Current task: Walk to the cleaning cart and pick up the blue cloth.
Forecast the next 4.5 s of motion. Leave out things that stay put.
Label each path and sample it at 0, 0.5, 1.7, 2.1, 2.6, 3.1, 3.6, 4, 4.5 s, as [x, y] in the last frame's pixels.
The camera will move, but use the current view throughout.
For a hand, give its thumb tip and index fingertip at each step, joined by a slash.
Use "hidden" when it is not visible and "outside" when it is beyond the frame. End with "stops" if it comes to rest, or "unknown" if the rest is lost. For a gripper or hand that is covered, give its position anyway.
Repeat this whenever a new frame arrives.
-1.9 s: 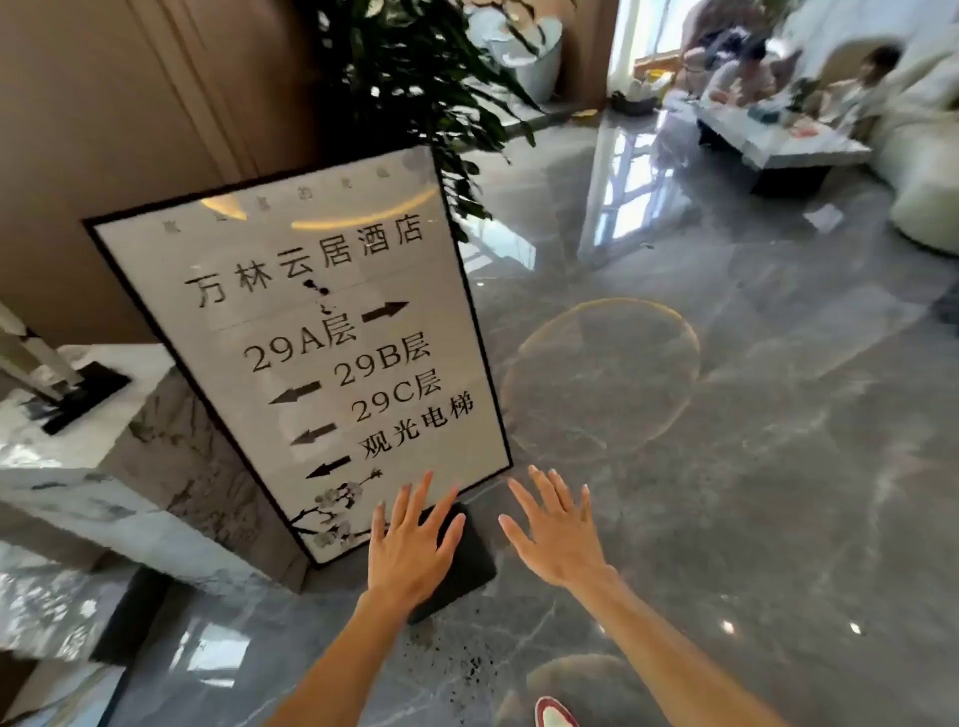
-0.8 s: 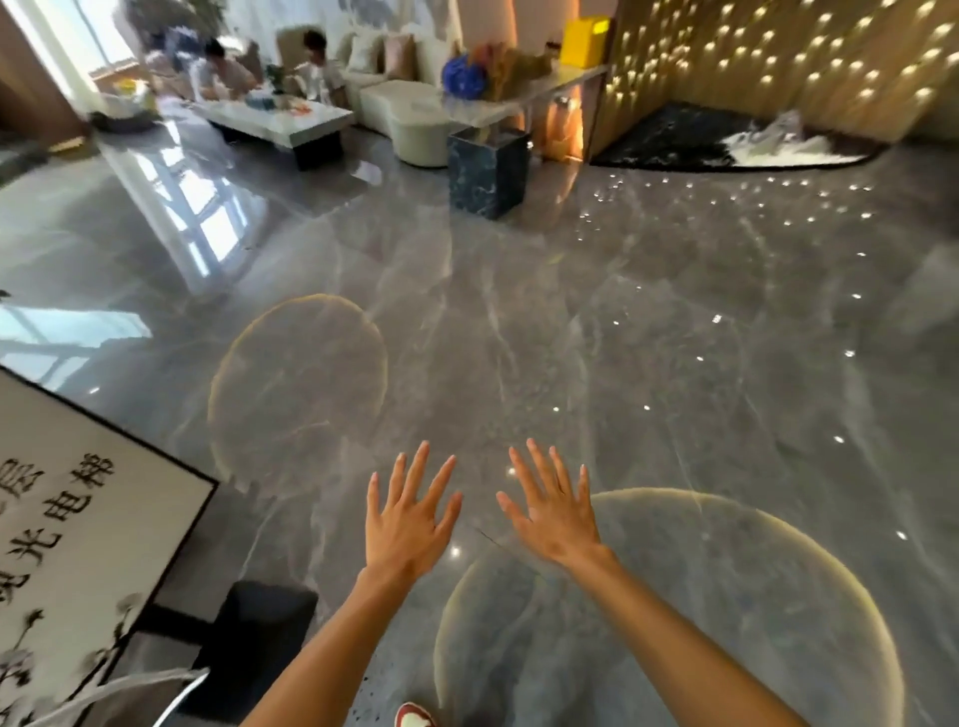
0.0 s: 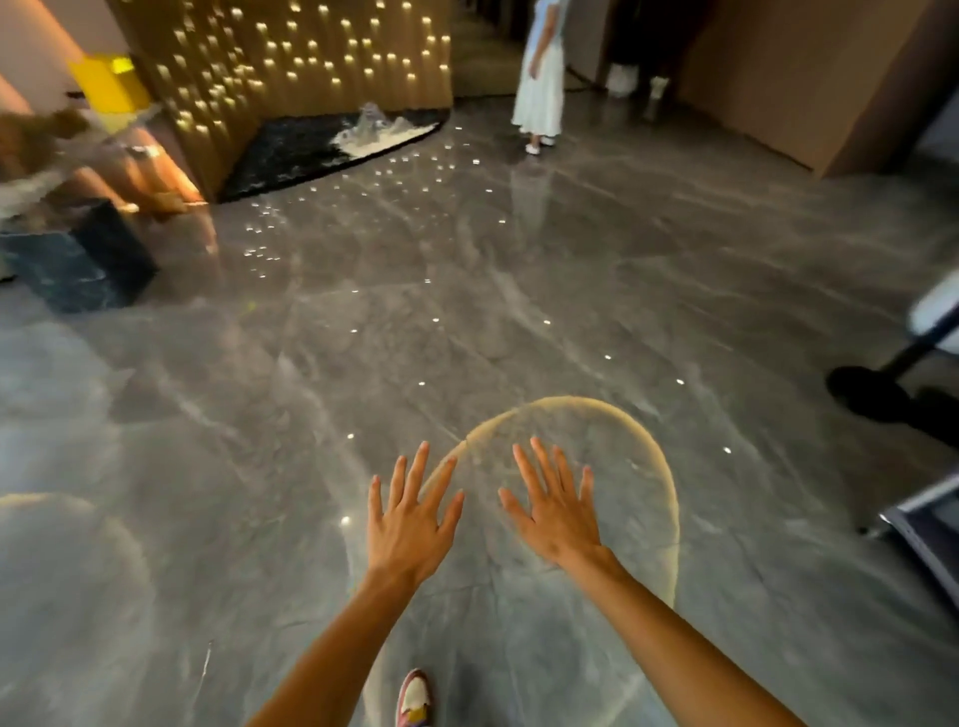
left hand: [459, 495]/[447, 456] [601, 444]/[603, 417] outside outside outside outside outside outside outside
right hand: [505, 489]/[521, 443] [651, 468]/[686, 438] outside outside outside outside outside outside outside

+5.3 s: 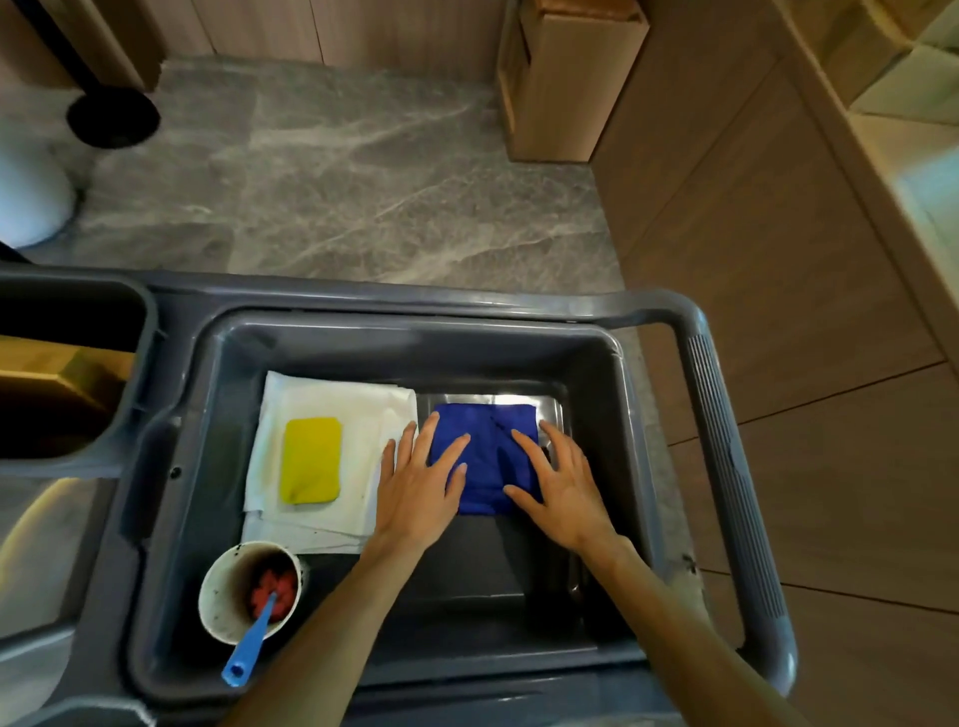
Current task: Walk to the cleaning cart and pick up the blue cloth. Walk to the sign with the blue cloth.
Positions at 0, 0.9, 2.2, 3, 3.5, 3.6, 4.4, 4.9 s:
blue cloth: [485, 456] [484, 456] [495, 419] [524, 255] [397, 203] [338, 220] outside hidden
left hand: [463, 464]/[459, 429] [455, 462]/[440, 425] [445, 417]/[440, 398] [424, 243]/[424, 211] [256, 199]/[225, 153] [174, 229]/[139, 187] unknown
right hand: [507, 488]/[521, 430] [526, 466]/[522, 438] [548, 418]/[543, 397] [627, 223]/[619, 199] [527, 132]/[517, 116] [464, 140]/[455, 125] outside unknown

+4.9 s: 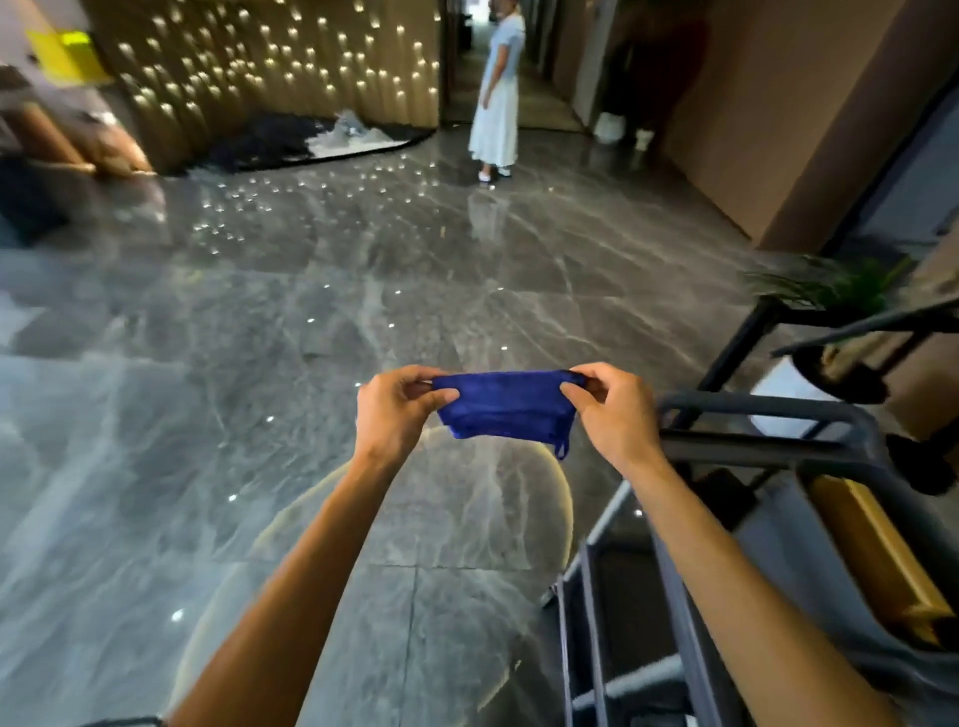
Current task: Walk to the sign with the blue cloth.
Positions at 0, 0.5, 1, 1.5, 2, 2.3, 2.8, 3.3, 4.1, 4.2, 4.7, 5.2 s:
blue cloth: [508, 405] [172, 459] outside outside outside outside outside outside outside outside outside outside
left hand: [451, 398]/[451, 382] [89, 483]/[70, 475] outside outside outside outside outside outside unknown
right hand: [567, 389]/[564, 379] [242, 408]/[225, 404] outside outside outside outside outside outside outside outside outside outside

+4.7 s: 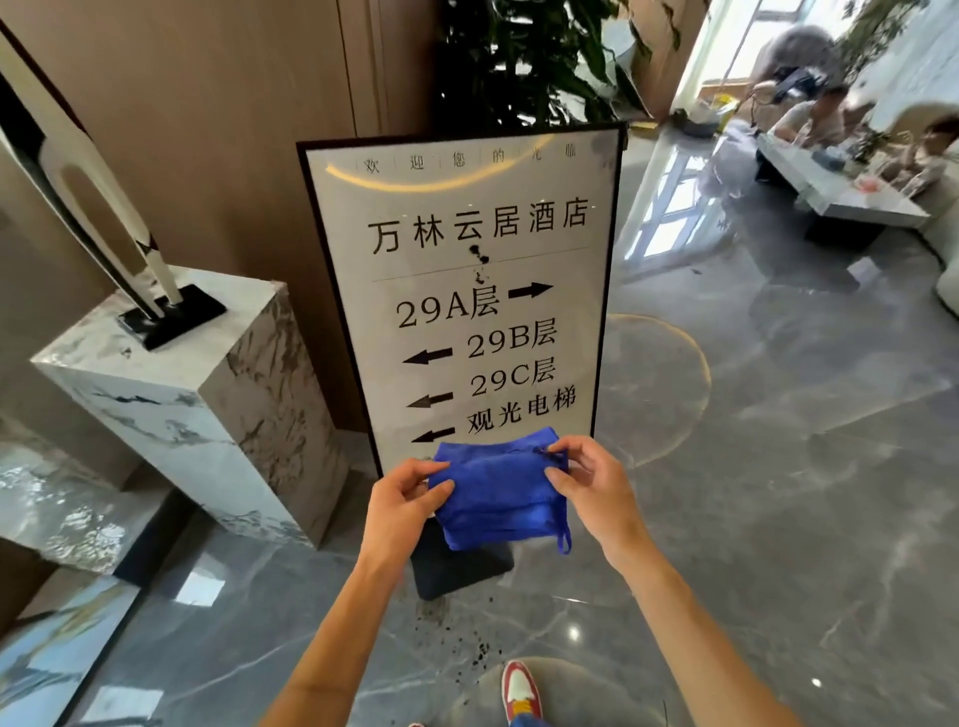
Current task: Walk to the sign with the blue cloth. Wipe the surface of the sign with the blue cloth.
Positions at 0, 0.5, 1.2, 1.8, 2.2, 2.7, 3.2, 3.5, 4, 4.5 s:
blue cloth: [499, 489] [555, 437] [542, 426] [530, 383] [561, 353] [621, 277] [561, 254] [561, 249] [485, 245] [475, 281]
left hand: [450, 485]/[450, 474] [521, 442]/[528, 418] [510, 418]/[525, 392] [484, 376]/[502, 352] [428, 349]/[453, 318] [365, 290]/[342, 259] [359, 292]/[350, 257] [357, 294]/[353, 258] [356, 291]/[343, 259] [355, 292]/[343, 256]
right hand: [552, 477]/[549, 455] [585, 416]/[586, 404] [569, 396]/[526, 417] [565, 370]/[537, 364] [604, 334]/[570, 329] [655, 264]/[617, 262] [549, 262]/[578, 231] [548, 252]/[589, 221] [457, 269]/[457, 227] [471, 302]/[460, 263]

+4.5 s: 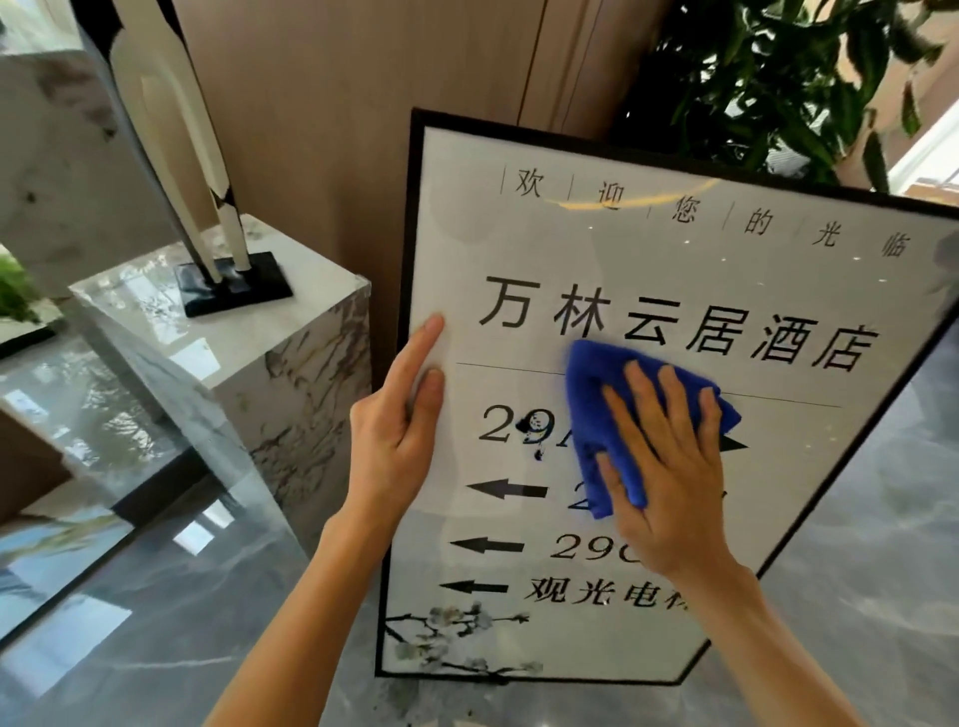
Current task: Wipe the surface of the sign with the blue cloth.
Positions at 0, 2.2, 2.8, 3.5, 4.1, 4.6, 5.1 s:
blue cloth: [632, 412] [762, 421] [490, 579] [669, 503] [501, 605] [715, 580] [466, 626]
left hand: [433, 370]/[434, 312] [420, 457]/[411, 418] [422, 455]/[411, 404] [409, 499]/[401, 463] [410, 511]/[399, 471] [402, 543]/[400, 514] [402, 544]/[392, 503]
right hand: [610, 441]/[618, 376] [722, 436]/[784, 396] [505, 589]/[474, 566] [636, 527]/[670, 486] [516, 620]/[489, 599] [693, 590]/[724, 557] [438, 642]/[459, 612]

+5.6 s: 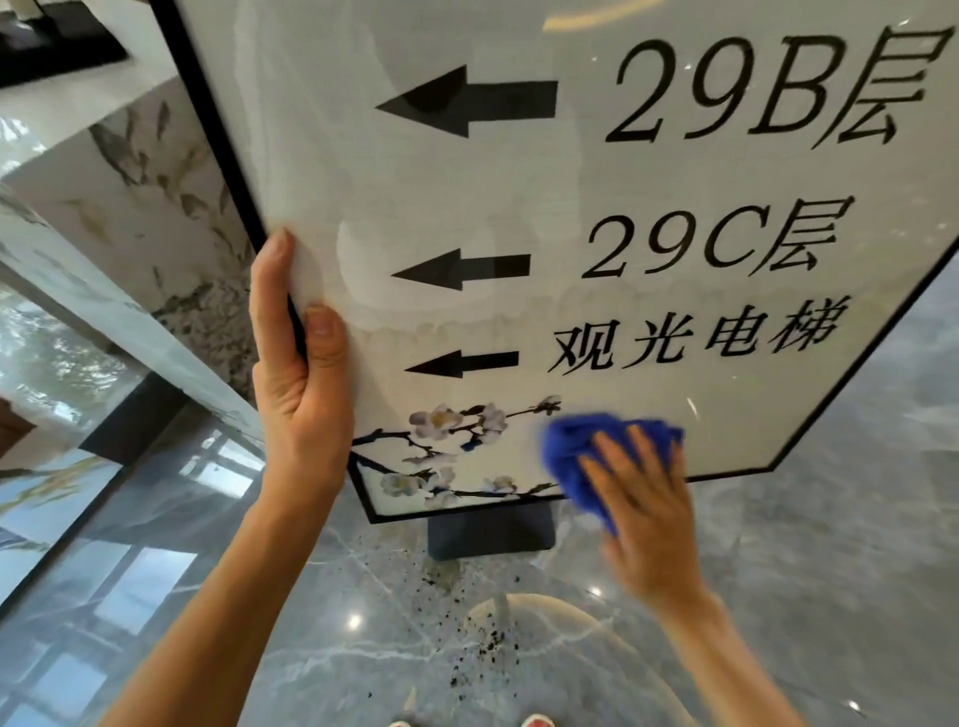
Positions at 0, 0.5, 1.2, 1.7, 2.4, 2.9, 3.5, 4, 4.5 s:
blue cloth: [599, 457] [722, 434] [406, 544] [722, 451] hidden hidden hidden hidden outside
left hand: [322, 307]/[291, 238] [315, 310]/[282, 239] [313, 320]/[275, 231] outside unknown
right hand: [604, 495]/[589, 442] [678, 468]/[742, 416] [393, 574]/[405, 499] outside/[735, 342] unknown

